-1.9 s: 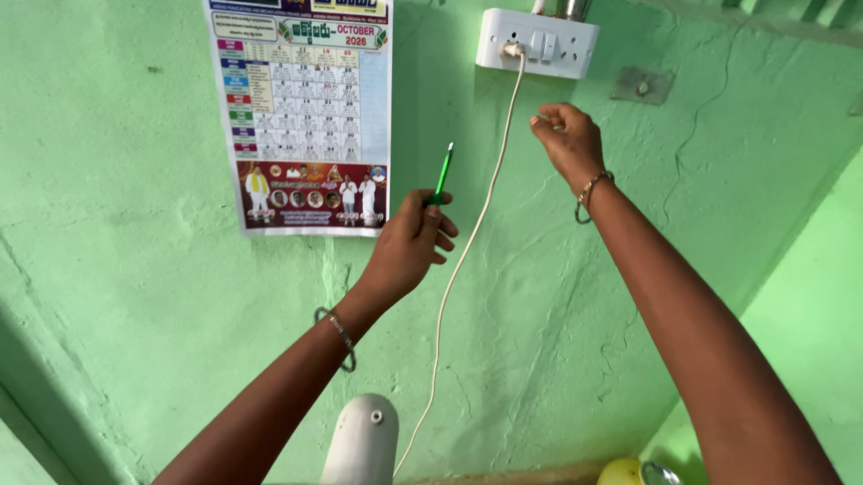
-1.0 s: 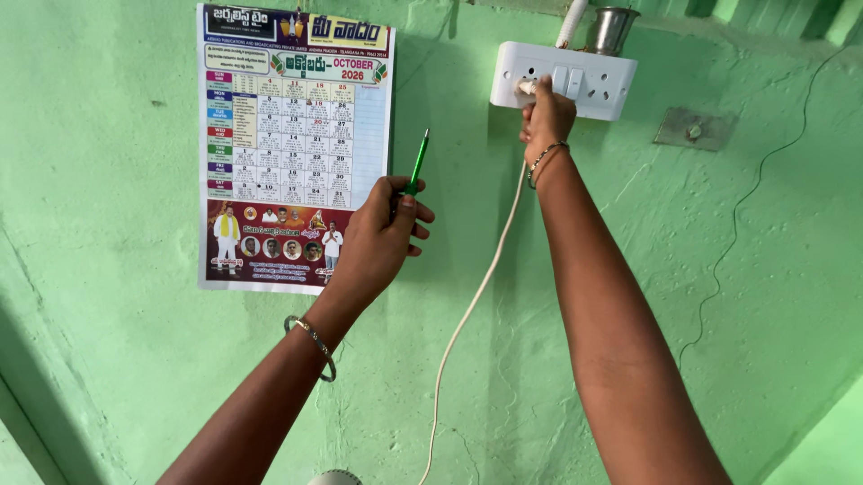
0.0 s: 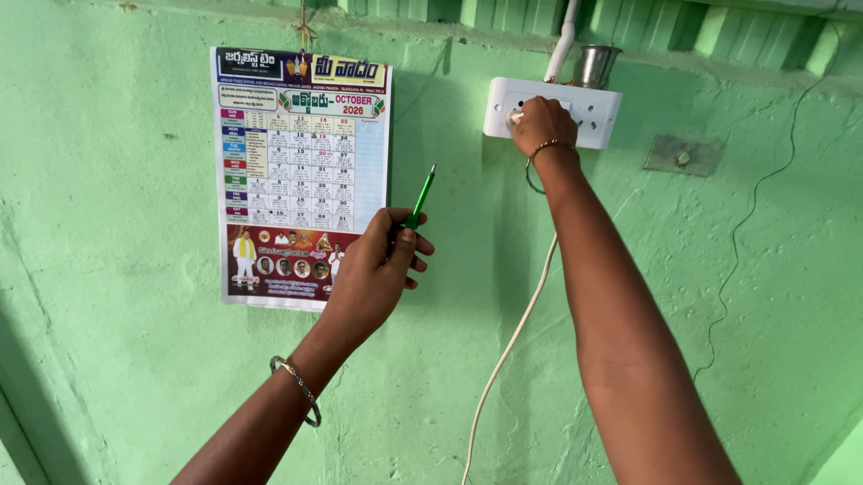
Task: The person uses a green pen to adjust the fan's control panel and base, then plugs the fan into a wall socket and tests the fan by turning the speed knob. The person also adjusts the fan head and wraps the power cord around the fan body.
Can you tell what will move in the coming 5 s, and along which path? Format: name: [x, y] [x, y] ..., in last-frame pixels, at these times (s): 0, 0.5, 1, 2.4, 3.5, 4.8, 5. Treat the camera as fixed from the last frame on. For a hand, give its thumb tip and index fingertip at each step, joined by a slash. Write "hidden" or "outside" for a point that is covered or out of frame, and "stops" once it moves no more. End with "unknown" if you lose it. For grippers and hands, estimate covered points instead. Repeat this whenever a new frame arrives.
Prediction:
green pen: [419, 205] [416, 210] [414, 222] [410, 338] [296, 414] [375, 476] outside
white power cord with plug: [526, 313] [544, 300] [535, 294] [388, 299] [393, 310] [485, 420] [485, 428]
left hand: [410, 231]/[419, 224] [406, 236]/[416, 228] [404, 242]/[415, 234] [404, 344]/[412, 354] [298, 411]/[301, 429] [387, 475]/outside outside
right hand: [516, 123]/[524, 122] [519, 123]/[536, 123] [522, 119]/[538, 123] [520, 177]/[513, 185] [619, 435]/[619, 433] [570, 404]/[578, 409] [633, 419]/[643, 423]

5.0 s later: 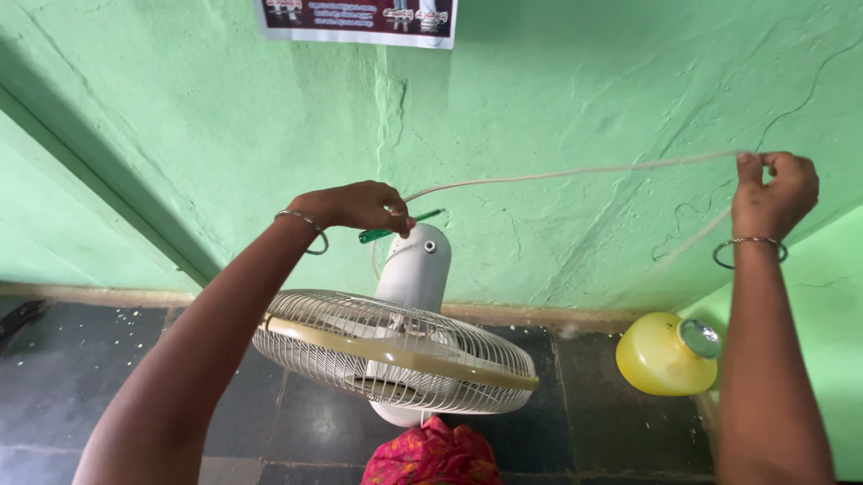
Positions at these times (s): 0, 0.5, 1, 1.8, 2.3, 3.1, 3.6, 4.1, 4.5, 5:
green pen: [402, 225] [525, 186] [404, 214] [399, 230] [413, 201] [390, 194] [402, 186] [490, 199] [411, 190] [318, 220]
white power cord with plug: [573, 171] [544, 167] [542, 169] [491, 203] [475, 224] [530, 169] [561, 225] [529, 244] [464, 197] [404, 219]
left hand: [414, 226]/[405, 231] [527, 198]/[505, 200] [414, 220]/[402, 225] [408, 234]/[397, 236] [421, 198]/[415, 211] [391, 191]/[395, 207] [397, 193]/[401, 205] [512, 215]/[506, 220] [436, 216]/[407, 217] [319, 228]/[316, 226]
right hand: [741, 161]/[751, 165] [559, 179]/[554, 176] [611, 157]/[618, 160] [544, 224]/[540, 222] [503, 233]/[503, 232] [566, 169]/[569, 173] [609, 220]/[615, 214] [547, 252]/[544, 241] [488, 206]/[481, 197] [493, 240]/[487, 234]

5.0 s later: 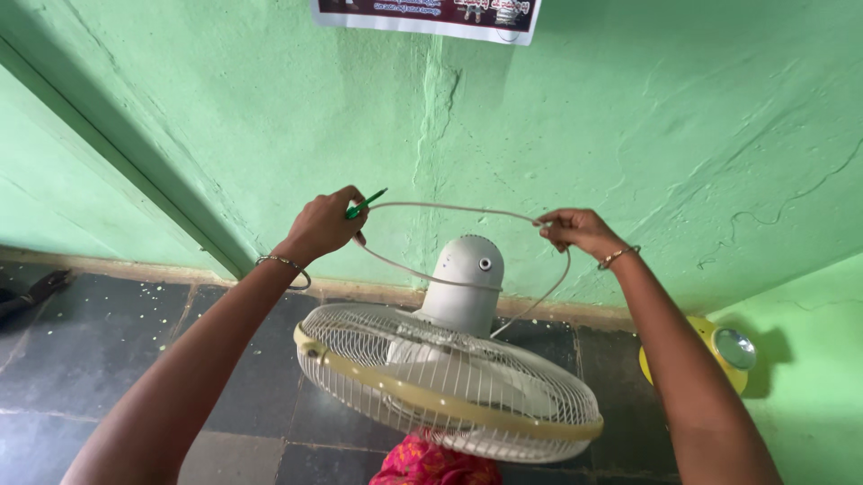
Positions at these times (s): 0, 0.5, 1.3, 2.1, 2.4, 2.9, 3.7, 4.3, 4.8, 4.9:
green pen: [363, 205] [391, 243] [468, 216] [492, 234] [535, 280] [439, 252] [380, 238] [395, 281] [382, 230] [387, 222]
white power cord with plug: [452, 207] [449, 295] [546, 241] [520, 318] [554, 308] [539, 243] [422, 223] [470, 311] [470, 305] [464, 304]
left hand: [364, 214]/[360, 211] [390, 262]/[391, 255] [456, 237]/[462, 231] [501, 263]/[502, 256] [535, 319]/[543, 305] [456, 279]/[451, 286] [397, 257]/[388, 267] [404, 298]/[395, 307] [396, 248]/[391, 255] [402, 239]/[399, 247]
right hand: [544, 233]/[537, 226] [580, 300]/[582, 296] [630, 299]/[634, 295] [576, 354]/[581, 352] [561, 315]/[567, 313] [642, 271]/[626, 270] [495, 230]/[486, 224] [613, 325]/[609, 317] [629, 354]/[622, 347] [601, 337]/[588, 332]

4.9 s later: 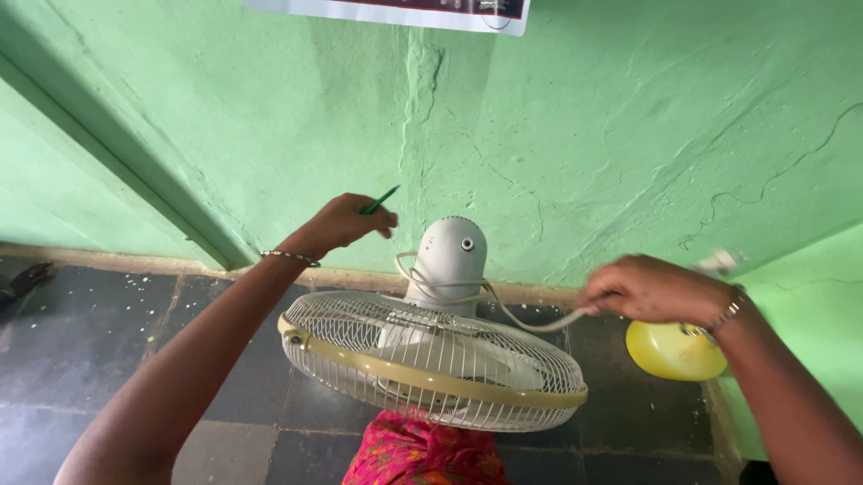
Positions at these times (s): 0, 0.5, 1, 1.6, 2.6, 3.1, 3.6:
green pen: [376, 203] [326, 207] [310, 227] [430, 239] [381, 305] [358, 302] [338, 320]
white power cord with plug: [458, 286] [427, 282] [437, 288] [437, 288] [437, 288] hidden hidden
white pedestal fan: [434, 350] [434, 350] [434, 350] [434, 350] [420, 334] [403, 335] [389, 363]
left hand: [392, 221]/[389, 229] [350, 221]/[355, 225] [331, 233]/[338, 242] [438, 247]/[429, 245] [399, 324]/[384, 282] [376, 328]/[362, 267] [359, 353]/[334, 277]
right hand: [592, 315]/[580, 311] [413, 262]/[413, 259] [391, 238]/[391, 229] [517, 264]/[508, 245] [475, 359]/[490, 290] [486, 327]/[524, 292] [486, 339]/[559, 303]

